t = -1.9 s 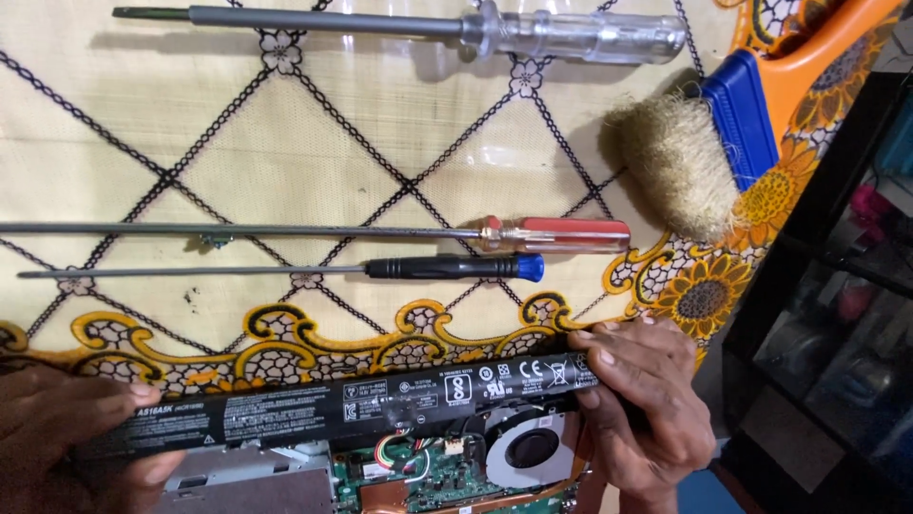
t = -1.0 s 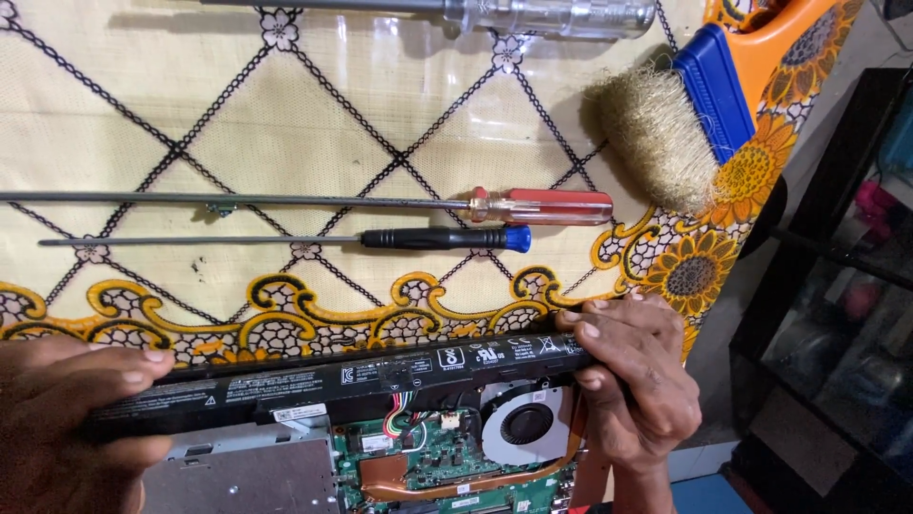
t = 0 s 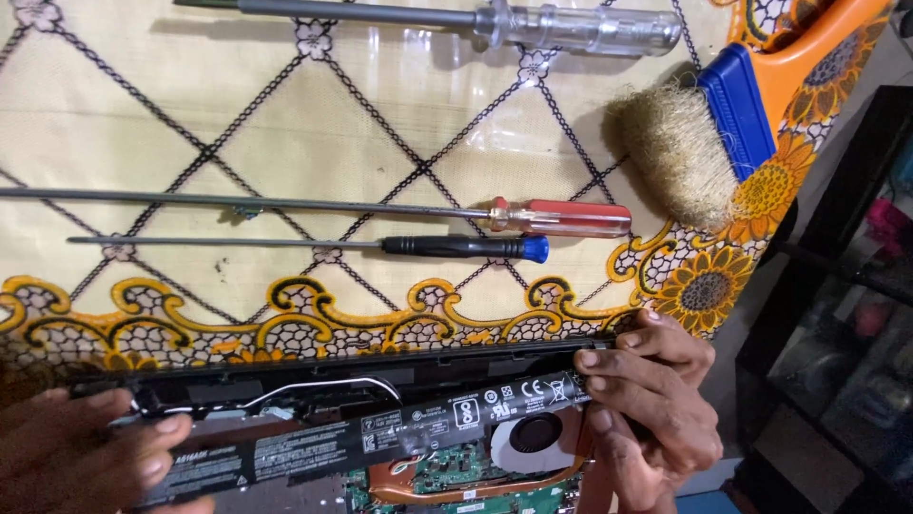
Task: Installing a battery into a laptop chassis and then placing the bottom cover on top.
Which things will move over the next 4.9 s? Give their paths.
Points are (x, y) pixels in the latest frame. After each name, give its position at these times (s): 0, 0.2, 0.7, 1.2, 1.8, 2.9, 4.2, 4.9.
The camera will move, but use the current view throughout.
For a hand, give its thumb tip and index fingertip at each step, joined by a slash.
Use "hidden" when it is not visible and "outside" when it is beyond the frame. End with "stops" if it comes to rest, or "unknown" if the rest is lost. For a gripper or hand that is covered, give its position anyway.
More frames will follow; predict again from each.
long black laptop battery: (368, 437) (372, 431) (371, 400) (376, 398) (355, 423) (364, 421) (379, 441) (353, 413)
right hand: (598, 416)/(588, 390) (598, 414)/(594, 388) (590, 397)/(599, 387) (585, 397)/(593, 389) (552, 417)/(567, 381) (556, 420)/(564, 400) (576, 455)/(596, 426) (563, 418)/(556, 381)

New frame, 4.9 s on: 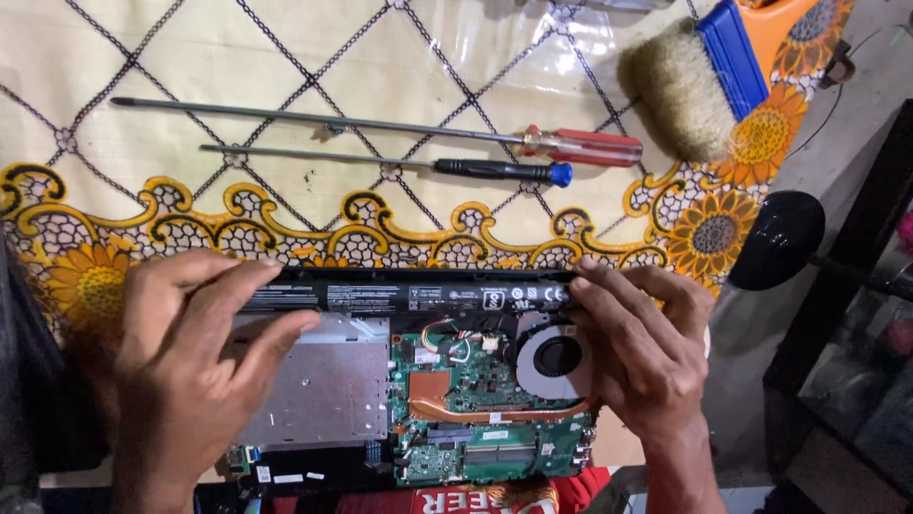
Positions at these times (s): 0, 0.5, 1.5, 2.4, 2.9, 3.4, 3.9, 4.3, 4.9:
long black laptop battery: (405, 298) (403, 314) (453, 331) (444, 340) (426, 300) (421, 313) (425, 305) (428, 304) (436, 313)
left hand: (309, 312)/(267, 265) (297, 322)/(274, 296) (536, 312)/(541, 287) (395, 335)/(416, 313) (308, 315)/(310, 302) (301, 339)/(310, 319) (375, 329)/(377, 303) (372, 331)/(377, 299) (384, 309)/(390, 280)
right hand: (581, 316)/(575, 285) (571, 327)/(572, 305) (661, 366)/(665, 337) (592, 340)/(591, 321) (580, 319)/(587, 289) (581, 314)/(583, 295) (559, 317)/(577, 290) (559, 314)/(575, 288) (574, 333)/(592, 312)

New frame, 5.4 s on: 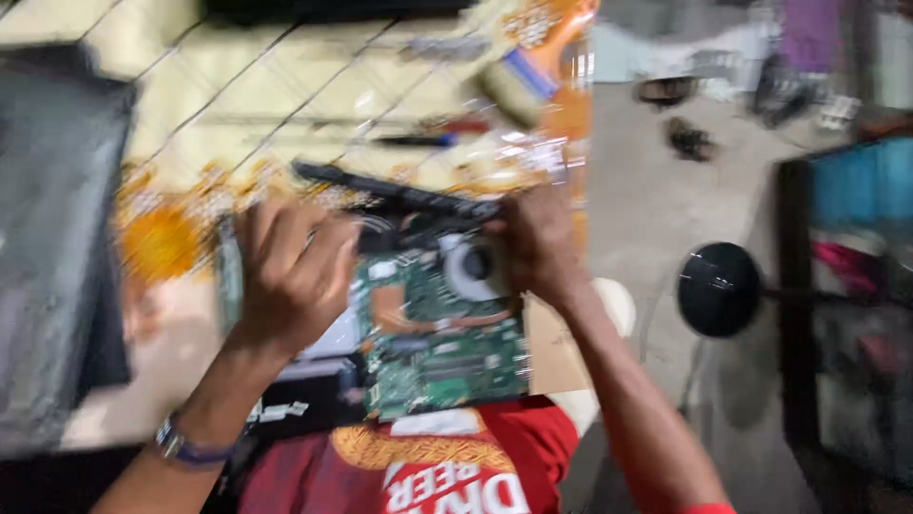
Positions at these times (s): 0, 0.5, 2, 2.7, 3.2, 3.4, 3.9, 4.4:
long black laptop battery: (407, 193) (420, 201) (362, 207) (344, 213) stops
left hand: (354, 226)/(362, 222) (382, 249)/(382, 235) (359, 329)/(361, 317) (307, 296)/(324, 283) (249, 226)/(257, 208) (248, 223)/(257, 207) (243, 212)/(259, 208) (248, 211)/(261, 205)
right hand: (485, 220)/(497, 207) (502, 247)/(514, 237) (453, 207)/(456, 189) (436, 221)/(427, 192) (440, 217)/(434, 198) (437, 212)/(433, 195) (436, 202)/(433, 192) (444, 206)/(441, 190)

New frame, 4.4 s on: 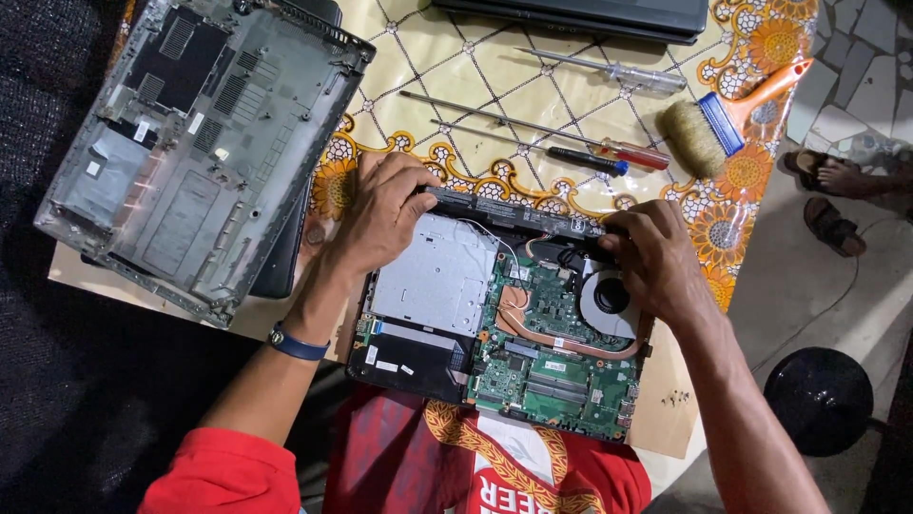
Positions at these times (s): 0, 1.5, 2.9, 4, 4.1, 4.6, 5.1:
long black laptop battery: (514, 216) (503, 218) (521, 234) (520, 234) (519, 235) (525, 236) (522, 244)
left hand: (433, 192)/(439, 188) (428, 204)/(433, 195) (451, 224)/(438, 209) (510, 230)/(504, 222) (506, 227)/(500, 223) (515, 236)/(504, 224) (514, 246)/(513, 222)
right hand: (606, 238)/(608, 222) (609, 242)/(589, 216) (626, 261)/(617, 239) (620, 254)/(614, 244) (620, 253)/(613, 245) (608, 260)/(614, 252) (608, 252)/(625, 253)

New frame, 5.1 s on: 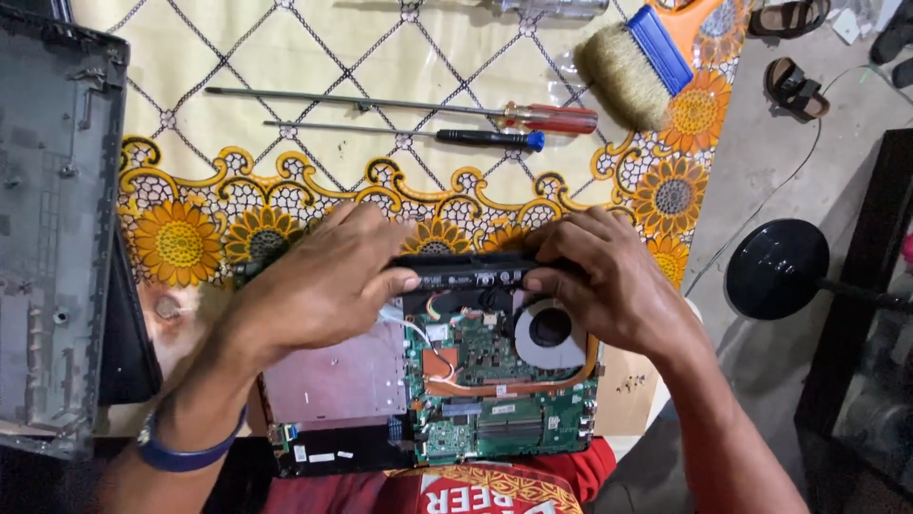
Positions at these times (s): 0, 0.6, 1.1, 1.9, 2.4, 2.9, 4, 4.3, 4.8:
long black laptop battery: (422, 280) (460, 343) (459, 373) (464, 348) (458, 346) (443, 272) (427, 259) stops
open laptop chassis with exposed motherboard: (428, 364) (436, 387) (432, 405) (438, 388) (439, 385) (433, 357) stops
left hand: (414, 282)/(412, 240) (448, 346)/(416, 326) (457, 394)/(430, 354) (445, 376)/(426, 331) (442, 356)/(420, 330) (426, 269)/(410, 246) (379, 258)/(396, 237) (373, 266)/(397, 226) (386, 271)/(396, 226)
right hand: (527, 277)/(550, 269) (557, 335)/(533, 291) (572, 380)/(550, 324) (607, 372)/(604, 314) (596, 351)/(596, 312) (553, 281)/(559, 250) (558, 272)/(544, 248) (549, 269)/(545, 264) (552, 283)/(546, 252)

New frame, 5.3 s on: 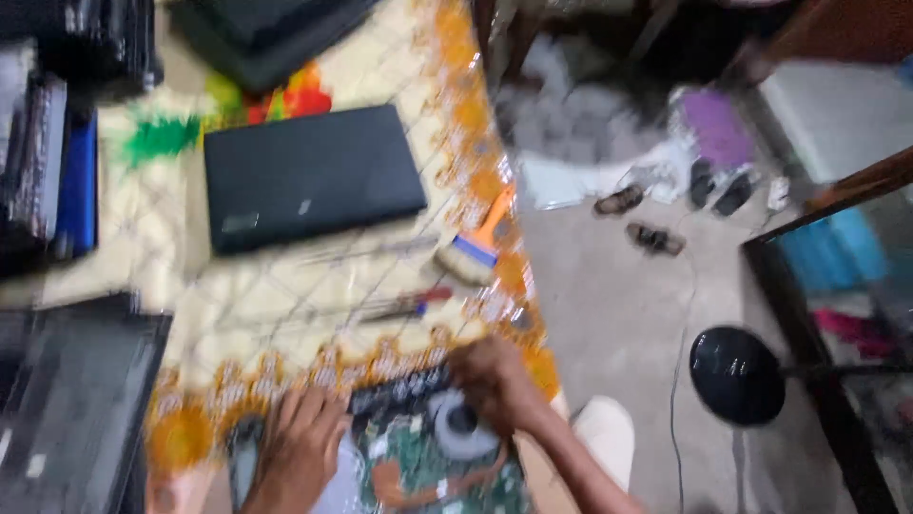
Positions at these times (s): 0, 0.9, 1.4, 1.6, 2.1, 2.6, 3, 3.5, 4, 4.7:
long black laptop battery: (368, 400) (365, 397) (362, 400) (361, 402) (360, 398) (363, 411) (381, 442) (390, 460) (377, 405) (366, 396)
open laptop chassis with exposed motherboard: (378, 460) (378, 460) (378, 460) (378, 460) (367, 459) (365, 464) (387, 482) (395, 496) (375, 468) (373, 494)
left hand: (345, 424)/(344, 399) (277, 421)/(277, 401) (265, 439)/(261, 423) (263, 442)/(262, 423) (252, 434)/(236, 411) (246, 448)/(241, 433) (256, 475)/(222, 463) (249, 463)/(209, 453) (264, 433)/(244, 413) (279, 414)/(232, 386)
right hand: (458, 374)/(451, 375) (468, 374)/(462, 353) (462, 372)/(455, 362) (461, 375)/(456, 364) (458, 373)/(455, 353) (463, 385)/(464, 356) (508, 417)/(503, 383) (542, 430)/(547, 395) (491, 386)/(490, 362) (463, 376)/(464, 354)

